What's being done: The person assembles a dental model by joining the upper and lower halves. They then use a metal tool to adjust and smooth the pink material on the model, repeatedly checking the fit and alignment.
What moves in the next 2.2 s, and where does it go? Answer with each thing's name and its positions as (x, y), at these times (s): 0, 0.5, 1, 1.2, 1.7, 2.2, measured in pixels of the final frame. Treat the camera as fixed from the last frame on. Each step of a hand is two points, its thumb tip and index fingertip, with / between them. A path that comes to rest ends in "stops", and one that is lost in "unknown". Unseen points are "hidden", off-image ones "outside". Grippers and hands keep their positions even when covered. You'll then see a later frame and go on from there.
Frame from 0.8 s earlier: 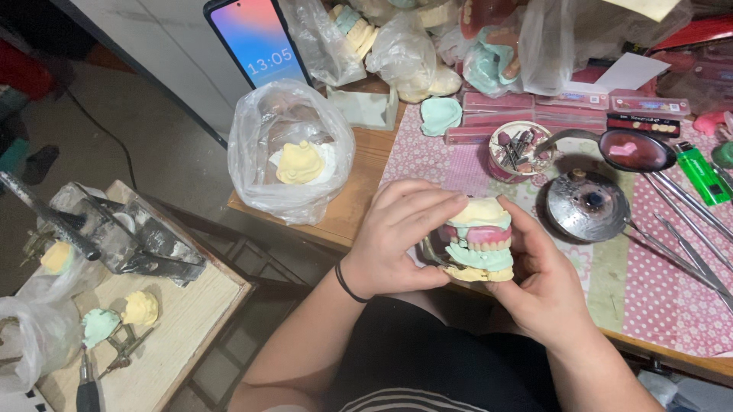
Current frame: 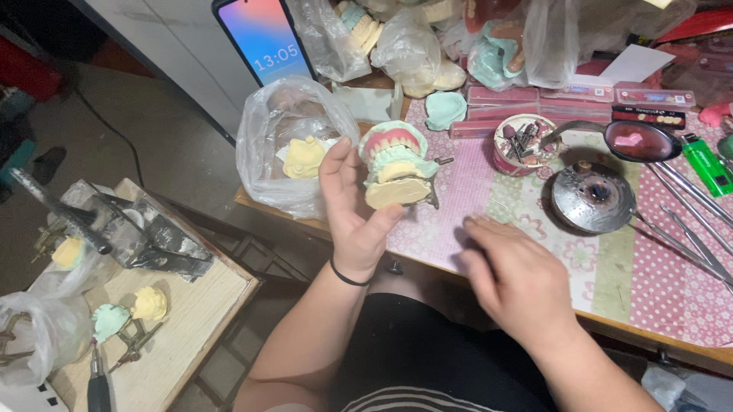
dental model with pink gums on a metal articulator: (397, 167) (352, 190) (399, 210) (440, 219) (453, 228) (449, 226)
left hand: (398, 208)/(347, 145) (357, 252)/(277, 170) (408, 259)/(349, 178) (445, 266)/(398, 181) (467, 267)/(445, 181) (451, 255)/(425, 187)
right hand: (462, 253)/(468, 229) (353, 299)/(351, 228) (451, 266)/(449, 191) (462, 272)/(466, 196) (445, 274)/(493, 200) (460, 271)/(481, 196)

